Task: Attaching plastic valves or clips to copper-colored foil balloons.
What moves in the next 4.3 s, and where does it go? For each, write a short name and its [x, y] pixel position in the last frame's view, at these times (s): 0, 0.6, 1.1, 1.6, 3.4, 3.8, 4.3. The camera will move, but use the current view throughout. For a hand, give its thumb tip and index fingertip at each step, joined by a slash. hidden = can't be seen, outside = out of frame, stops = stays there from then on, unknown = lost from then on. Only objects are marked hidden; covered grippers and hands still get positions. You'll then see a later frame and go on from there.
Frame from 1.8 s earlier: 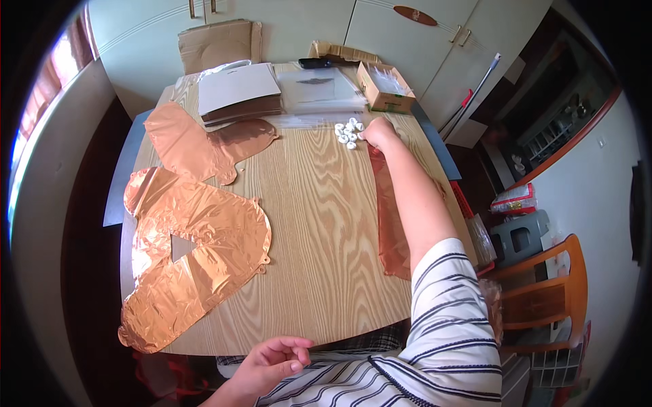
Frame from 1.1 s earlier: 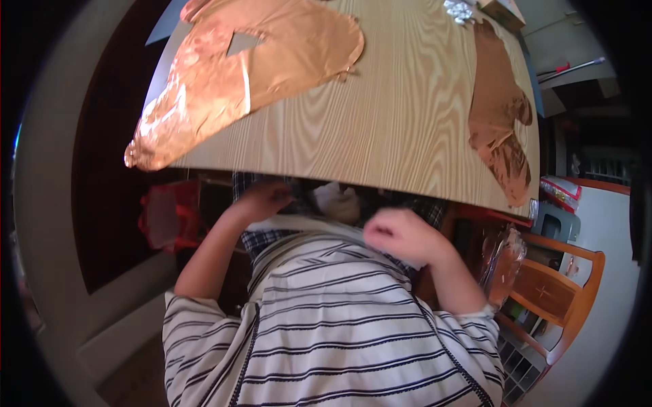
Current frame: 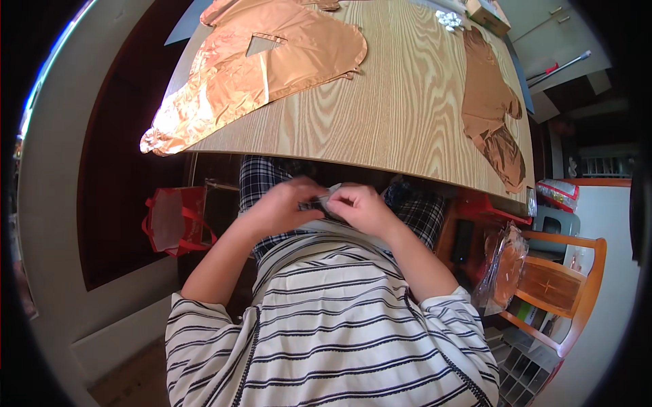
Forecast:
thin white ribbon: [324, 198] [329, 204] [368, 213] [355, 231] [358, 205] [370, 222] [382, 235]
left hand: [321, 205]/[322, 196] [318, 204]/[319, 205] [349, 240]/[363, 238] [346, 230]/[361, 224] [345, 214]/[359, 206] [360, 234]/[366, 231] [366, 238]/[375, 232]
right hand: [329, 206]/[331, 204] [341, 204]/[337, 210] [376, 184]/[379, 189] [363, 237]/[366, 238] [360, 260]/[364, 261] [375, 225]/[378, 224] [382, 211]/[385, 216]

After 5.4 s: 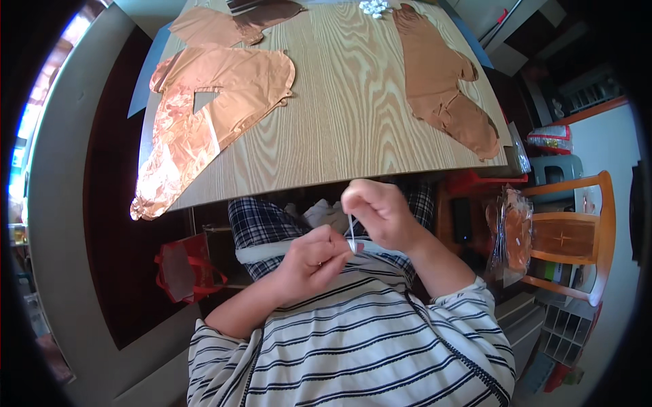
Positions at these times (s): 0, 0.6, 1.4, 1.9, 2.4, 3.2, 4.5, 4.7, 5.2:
thin white ribbon: [352, 242] [352, 251] [326, 220] [333, 220] [344, 238] [357, 197] hidden hidden hidden
left hand: [333, 247]/[340, 243] [338, 256]/[343, 253] [321, 226]/[336, 217] [327, 234]/[337, 229] [339, 243]/[337, 252] [349, 206]/[354, 202] [100, 361]/[75, 343] outside outside
right hand: [340, 220]/[344, 222] [341, 221]/[347, 223] [333, 225]/[337, 225] [335, 224]/[354, 224] [351, 249]/[344, 235] [364, 204]/[363, 188] [401, 13]/[403, 17] [378, 96]/[377, 96] [323, 242]/[329, 240]

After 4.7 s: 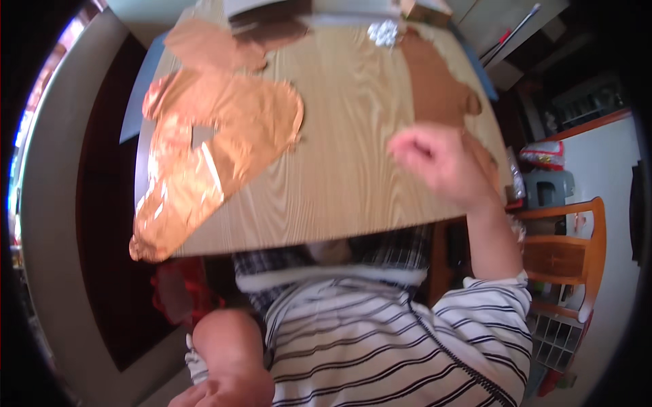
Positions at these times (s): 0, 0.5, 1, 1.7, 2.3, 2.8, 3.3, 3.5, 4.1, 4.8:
left hand: outside outside outside [290, 258]/[290, 251] [302, 264]/[300, 261] [299, 260]/[299, 258] [295, 269]/[295, 266] [293, 270]/[293, 267] [294, 273]/[293, 269] [293, 268]/[292, 265]
right hand: [404, 154]/[402, 151] [325, 274]/[330, 271] [321, 267]/[322, 267] [312, 263]/[316, 264] [318, 256]/[319, 259] [310, 259]/[311, 258] [316, 262]/[317, 264] [313, 267]/[314, 268] [312, 265]/[312, 261] [307, 274]/[307, 277]

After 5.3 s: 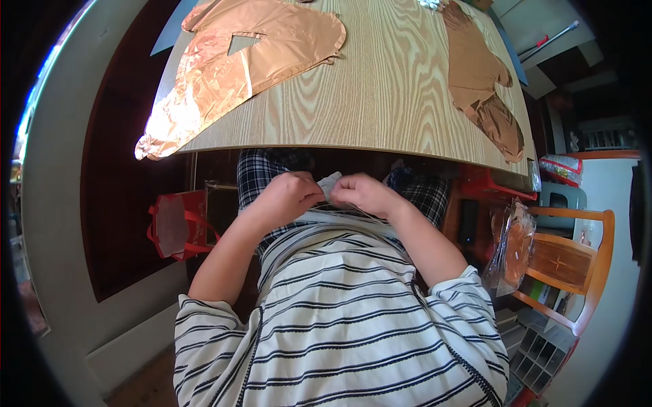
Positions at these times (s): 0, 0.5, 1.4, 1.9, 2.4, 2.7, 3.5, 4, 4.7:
thin white ribbon: [328, 200] [341, 197] [345, 187] [323, 162] [333, 163] [346, 165] [335, 144] [351, 155] [371, 174]
left hand: [320, 200]/[321, 195] [326, 193]/[329, 188] [330, 187]/[338, 184] [320, 172]/[328, 165] [332, 171]/[340, 169] [341, 181]/[356, 174] [337, 170]/[351, 160] [349, 186]/[365, 178] [352, 179]/[366, 173]
right hand: [332, 198]/[335, 206] [349, 211]/[341, 176] [347, 202]/[352, 201] [355, 209]/[358, 207] [349, 214]/[349, 214] [350, 223]/[353, 223] [356, 219]/[357, 214] [365, 209]/[369, 206] [376, 201]/[378, 202]

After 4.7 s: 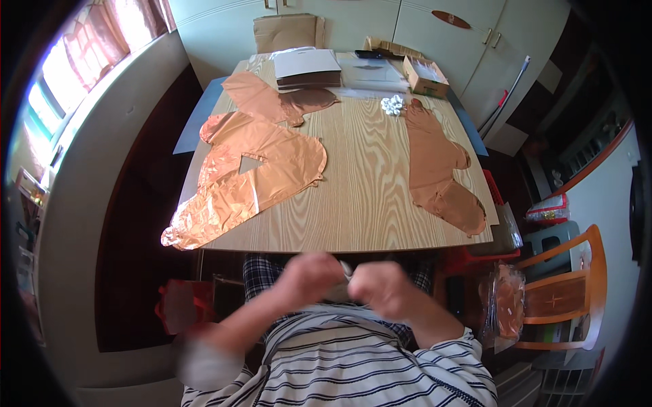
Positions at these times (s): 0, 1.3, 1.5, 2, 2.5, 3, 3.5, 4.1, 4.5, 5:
thin white ribbon: [346, 271] [330, 249] [349, 280] [343, 271] [329, 247] [332, 253] [344, 272] [345, 266] [354, 288] [385, 191]
left hand: [334, 275]/[343, 270] [329, 267]/[336, 261] [341, 284]/[348, 278] [332, 274]/[341, 268] [330, 260]/[334, 256] [330, 260]/[336, 250] [345, 282]/[345, 279] [342, 279]/[347, 270] [341, 286]/[350, 289] [336, 223]/[345, 222]
right hand: [350, 289]/[353, 290] [341, 284]/[343, 284] [348, 264]/[349, 264] [342, 279]/[346, 278] [338, 274]/[341, 274] [332, 269]/[342, 269] [346, 261]/[351, 270] [351, 273]/[363, 270] [357, 295]/[357, 281] [387, 186]/[390, 193]

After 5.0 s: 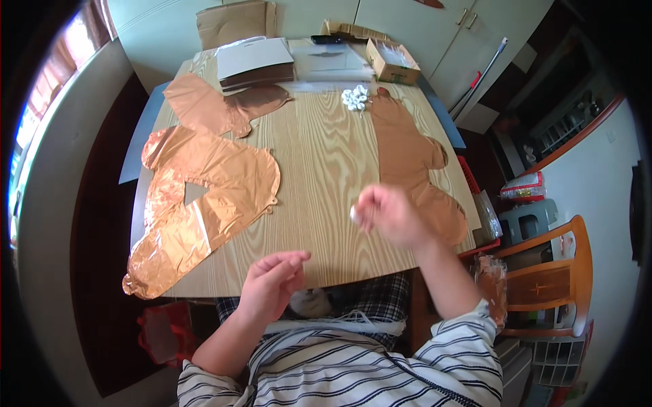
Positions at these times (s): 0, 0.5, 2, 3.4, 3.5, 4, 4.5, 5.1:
thin white ribbon: [354, 214] [369, 113] hidden hidden hidden hidden hidden hidden
thin white ribbon: hidden hidden hidden [275, 320] [279, 320] [281, 326] [300, 330] [293, 325]
left hand: [298, 261]/[308, 258] [301, 291]/[309, 288] [284, 322]/[283, 315] [265, 324]/[269, 325] [265, 315]/[272, 317] [275, 323]/[280, 318] [289, 336]/[295, 332] [287, 329]/[294, 327]
right hand: [356, 209]/[361, 214] [365, 107]/[373, 110] [310, 318]/[314, 317] [281, 316]/[280, 319] [285, 322]/[285, 321] [303, 344]/[305, 344] [301, 331]/[307, 328] [302, 332]/[307, 330]

